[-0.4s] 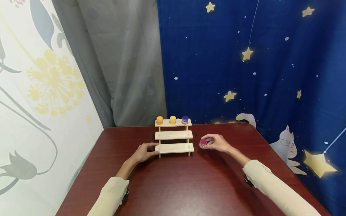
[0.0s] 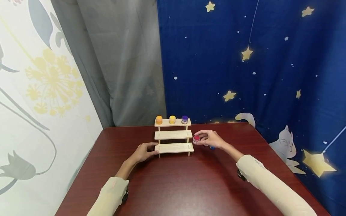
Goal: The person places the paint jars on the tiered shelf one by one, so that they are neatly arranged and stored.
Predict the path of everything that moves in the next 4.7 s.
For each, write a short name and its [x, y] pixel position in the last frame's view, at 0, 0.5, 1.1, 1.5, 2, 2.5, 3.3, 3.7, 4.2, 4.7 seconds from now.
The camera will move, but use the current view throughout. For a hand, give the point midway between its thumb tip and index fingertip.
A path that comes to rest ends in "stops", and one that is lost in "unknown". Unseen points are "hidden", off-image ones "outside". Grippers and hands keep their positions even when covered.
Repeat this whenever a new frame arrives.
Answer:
red-lidded paint jar: [196, 140] [192, 136] [183, 133] [175, 132] [167, 132] [163, 133] stops
right hand: [193, 140] [188, 136] [179, 134] [171, 133] [163, 133] [159, 133] [158, 133] [164, 133] [168, 134] [173, 133]

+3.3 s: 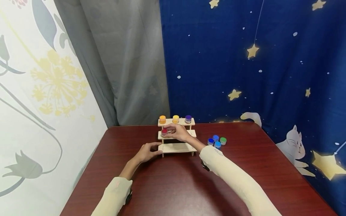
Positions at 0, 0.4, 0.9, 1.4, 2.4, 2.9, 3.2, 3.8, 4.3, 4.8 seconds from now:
right hand: [161, 133] [167, 133] [171, 134] [176, 133] [186, 133] [190, 133] [195, 135] [205, 137] [211, 139] [217, 142]

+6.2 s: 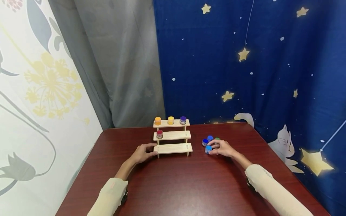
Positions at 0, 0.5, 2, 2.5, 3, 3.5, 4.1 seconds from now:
light blue-lidded paint jar: [208, 149] [207, 149] [198, 137] [190, 134] [183, 134] [179, 134] [173, 133]
right hand: [206, 149] [204, 149] [195, 137] [188, 134] [180, 134] [175, 134] [170, 133]

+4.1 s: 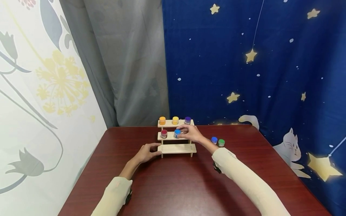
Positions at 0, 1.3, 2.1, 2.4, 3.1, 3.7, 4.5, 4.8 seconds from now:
right hand: [174, 133] [177, 134] [186, 135] [189, 134] [197, 137] [203, 139] [207, 141] [207, 142]

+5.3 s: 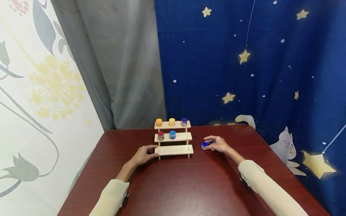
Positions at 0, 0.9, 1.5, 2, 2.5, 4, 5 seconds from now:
dark blue-lidded paint jar: [204, 146] [205, 147] [204, 141] [200, 136] [195, 133] [185, 134] [184, 135]
right hand: [202, 144] [202, 148] [201, 141] [197, 136] [192, 133] [181, 135] [188, 135]

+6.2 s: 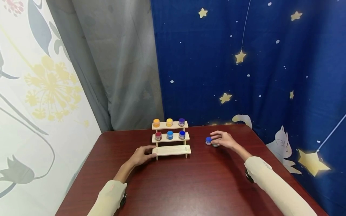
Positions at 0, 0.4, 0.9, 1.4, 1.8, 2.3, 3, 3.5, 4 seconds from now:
green-lidded paint jar: [215, 143] [215, 143] [215, 143] [216, 143] [216, 144] [215, 143] [202, 143] [191, 144] [178, 146]
right hand: [208, 139] [212, 138] [213, 139] [212, 142] [213, 143] [211, 142] [199, 143] [187, 144] [174, 146]

